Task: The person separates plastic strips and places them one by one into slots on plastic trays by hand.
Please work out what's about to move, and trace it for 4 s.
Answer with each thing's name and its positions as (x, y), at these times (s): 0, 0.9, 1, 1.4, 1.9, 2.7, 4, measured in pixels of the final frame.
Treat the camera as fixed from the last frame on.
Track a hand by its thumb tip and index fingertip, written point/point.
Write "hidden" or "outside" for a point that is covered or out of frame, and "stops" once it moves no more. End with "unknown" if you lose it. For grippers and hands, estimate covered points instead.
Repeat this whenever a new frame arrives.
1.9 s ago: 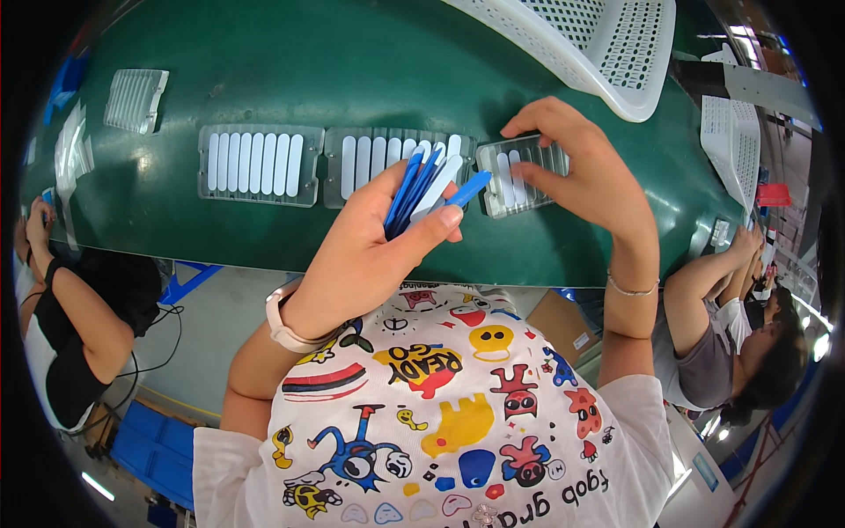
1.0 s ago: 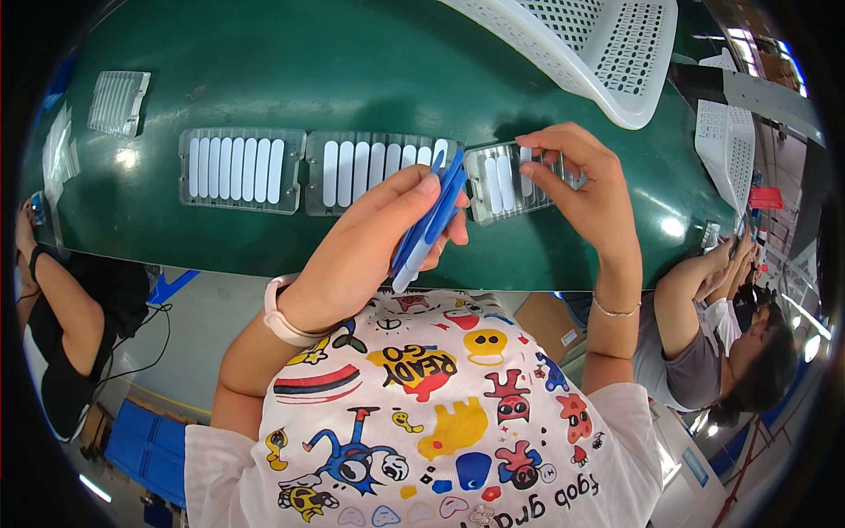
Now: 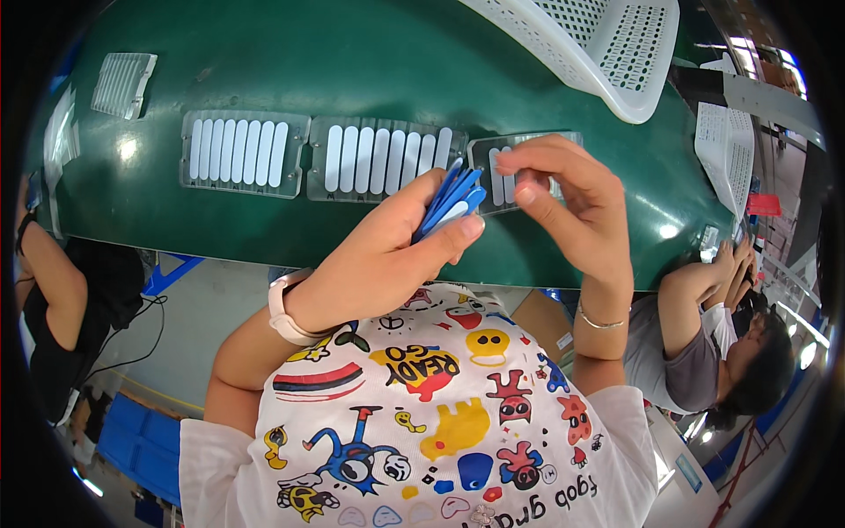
bunch of blue and white plastic strips: (452, 201) (460, 211) (456, 213) (447, 206) (456, 198) (440, 197) (457, 220)
blue and white plastic strip: hidden (538, 180) (528, 181) (518, 173) stops
blue and white plastic strip: hidden hidden hidden hidden (487, 202) (551, 166) (541, 157)
left hand: (470, 226)/(465, 208) (464, 234)/(466, 229) (456, 235)/(470, 225) (456, 225)/(461, 222) (466, 219)/(473, 219) (442, 211)/(471, 205) (493, 244)/(475, 246)
right hand: (512, 194)/(504, 162) (565, 165)/(563, 155) (545, 166)/(548, 158) (525, 166)/(522, 136) (499, 221)/(496, 190) (560, 159)/(563, 144) (533, 198)/(533, 181)

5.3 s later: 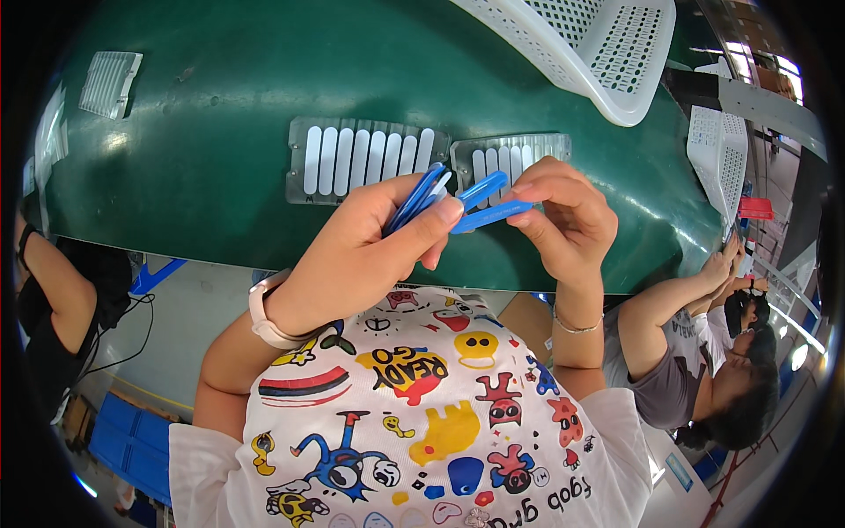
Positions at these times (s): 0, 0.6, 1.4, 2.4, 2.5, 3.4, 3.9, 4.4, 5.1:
bunch of blue and white plastic strips: (425, 198) (429, 202) (443, 209) (457, 230) (457, 235) (480, 255) (390, 193) (200, 181) (109, 148)
clear slotted plastic tray: (510, 161) (510, 161) (510, 161) (510, 161) (510, 161) (510, 161) (506, 180) (494, 176) (279, 127)
clear slotted plastic tray: (367, 161) (367, 161) (367, 161) (367, 161) (367, 161) (367, 161) (367, 161) (352, 173) (169, 111)
blue and white plastic strip: (516, 164) (516, 164) (516, 164) (516, 164) (516, 164) (516, 164) (508, 181) (498, 178) (267, 127)
blue and white plastic strip: (504, 165) (504, 165) (504, 165) (504, 165) (504, 165) (504, 165) (496, 181) (486, 178) (253, 124)
blue and white plastic strip: (527, 157) (527, 157) (527, 157) (527, 157) (527, 157) (527, 157) (520, 181) (509, 180) (278, 131)
blue and white plastic strip: (494, 214) (515, 193) (540, 168) (540, 168) (540, 168) (540, 168) (531, 180) (521, 182) (289, 138)
left hand: (455, 203)/(439, 242) (457, 210)/(454, 230) (476, 218)/(469, 241) (485, 248)/(482, 246) (488, 258)/(485, 259) (494, 260)/(490, 285) (397, 173)/(420, 211) (193, 163)/(220, 175) (94, 126)/(115, 118)
right hand: (503, 214)/(513, 190) (532, 182)/(527, 160) (529, 216)/(542, 163) (518, 224)/(528, 193) (500, 225)/(509, 202) (513, 233)/(506, 229) (548, 218)/(559, 197) (515, 230)/(531, 154) (280, 186)/(286, 89)

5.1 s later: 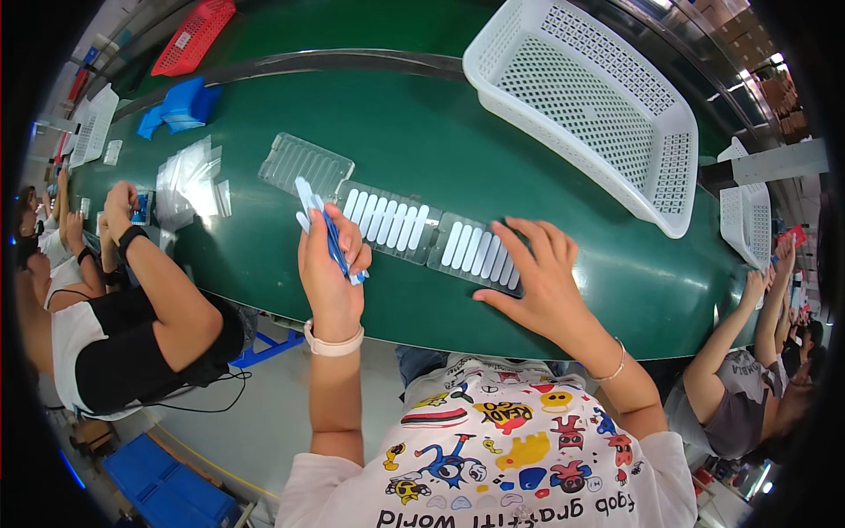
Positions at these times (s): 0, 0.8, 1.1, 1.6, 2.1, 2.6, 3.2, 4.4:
bunch of blue and white plastic strips: (330, 235) (375, 308) (425, 321) (518, 309) (603, 298) (598, 294) (580, 281) (583, 287)
clear slotted plastic tray: (481, 253) (488, 270) stops
clear slotted plastic tray: (305, 168) (287, 159) (320, 125) (609, 259) (633, 279) stops
blue and white plastic strip: (481, 253) (494, 263) stops
blue and white plastic strip: (470, 249) (484, 259) stops
blue and white plastic strip: (490, 257) (503, 268) stops
blue and white plastic strip: hidden hidden hidden hidden hidden (610, 290) (597, 278) (604, 277)
blue and white plastic strip: (499, 263) hidden hidden hidden (527, 276) stops
left hand: (312, 208)/(339, 211) (356, 297)/(390, 316) (417, 295)/(440, 327) (513, 277)/(525, 313) (610, 309)/(602, 312) (600, 290)/(598, 303) (581, 282)/(579, 291) (594, 291)/(588, 291)
right hand: (486, 295)/(501, 231) (299, 193)/(311, 132) (338, 156)/(342, 93) (608, 292)/(636, 229) (627, 314)/(633, 291) (623, 292)/(615, 288) (597, 310)/(609, 294) (600, 313)/(612, 293)

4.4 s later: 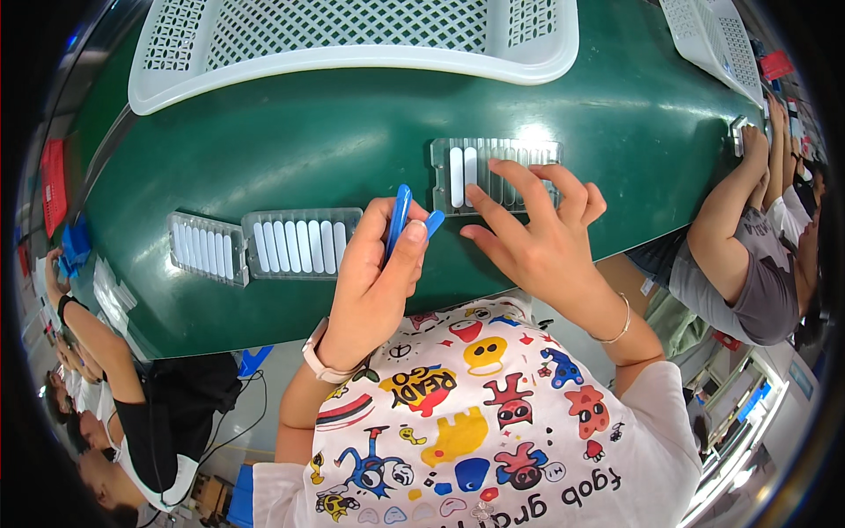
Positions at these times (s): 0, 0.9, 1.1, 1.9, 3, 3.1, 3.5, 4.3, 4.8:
bunch of blue and white plastic strips: (403, 224) (420, 217) (433, 224) (429, 211) (456, 234) (457, 237) (454, 245) (465, 273) (472, 273)
left hand: (418, 225)/(423, 220) (431, 221)/(439, 224) (450, 229)/(449, 224) (435, 214)/(445, 216) (464, 245)/(468, 222) (464, 245)/(468, 222) (459, 257)/(473, 234) (467, 291)/(466, 212) (478, 291)/(470, 211)
right hand: (483, 228)/(484, 198) (488, 230)/(498, 218) (489, 212)/(499, 189) (512, 225)/(519, 205) (499, 235)/(505, 207) (505, 236)/(508, 212) (542, 187)/(546, 183) (514, 234)/(518, 218) (514, 200)/(526, 177)

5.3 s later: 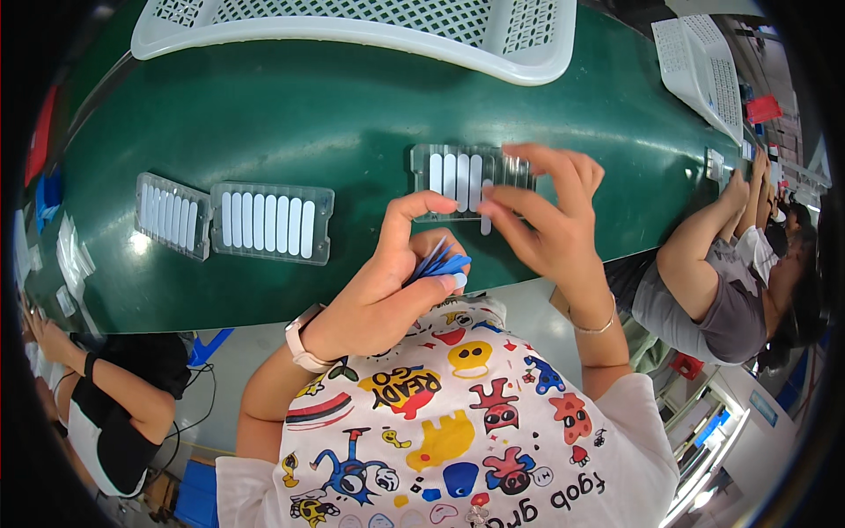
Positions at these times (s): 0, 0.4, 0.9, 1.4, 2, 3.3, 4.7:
bunch of blue and white plastic strips: (441, 264) (437, 254) (432, 248) (429, 254) (433, 255) (443, 251) (446, 264)
blue and white plastic strip: (486, 207) (485, 204) (485, 204) (484, 196) (485, 171) (485, 171) hidden
blue and white plastic strip: hidden (476, 216) (500, 173) (499, 177) (499, 177) (499, 177) hidden
left hand: (447, 285)/(447, 205) (449, 272)/(455, 208) (447, 252)/(461, 207) (444, 258)/(456, 208) (445, 256)/(453, 207) (453, 253)/(472, 219) (460, 273)/(480, 266)
right hand: (491, 215)/(495, 191) (507, 217)/(507, 209) (501, 227)/(508, 212) (495, 198)/(523, 150) (459, 247)/(464, 225) (521, 169)/(526, 135) (489, 191)/(490, 201)

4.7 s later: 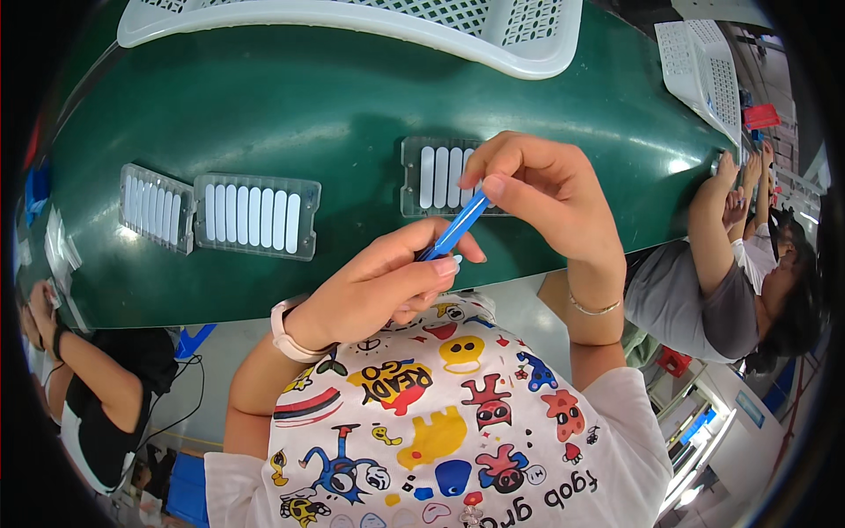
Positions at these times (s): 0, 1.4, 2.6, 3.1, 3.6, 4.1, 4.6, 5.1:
bunch of blue and white plastic strips: (437, 257) hidden (167, 290) (166, 183) (235, 156) hidden hidden hidden
clear slotted plastic tray: (256, 215) (256, 215) (170, 180) (160, 182) stops
clear slotted plastic tray: (456, 176) (458, 168) (182, 170) hidden hidden hidden hidden hidden
blue and white plastic strip: (459, 224) (508, 172) hidden hidden hidden hidden hidden hidden
left hand: (451, 267)/(471, 260) (408, 223)/(454, 169) (138, 254)/(147, 264) (132, 139)/(145, 148) (226, 72)/(247, 74) (233, 74)/(251, 87) (224, 93)/(241, 124) (211, 100)/(229, 137)
right hand: (484, 182)/(484, 193) (511, 194)/(513, 130) (215, 212)/(170, 151) (193, 200)/(176, 110) (194, 217)/(173, 130) (190, 233)/(169, 143) (186, 227)/(163, 149) (192, 212)/(167, 136)

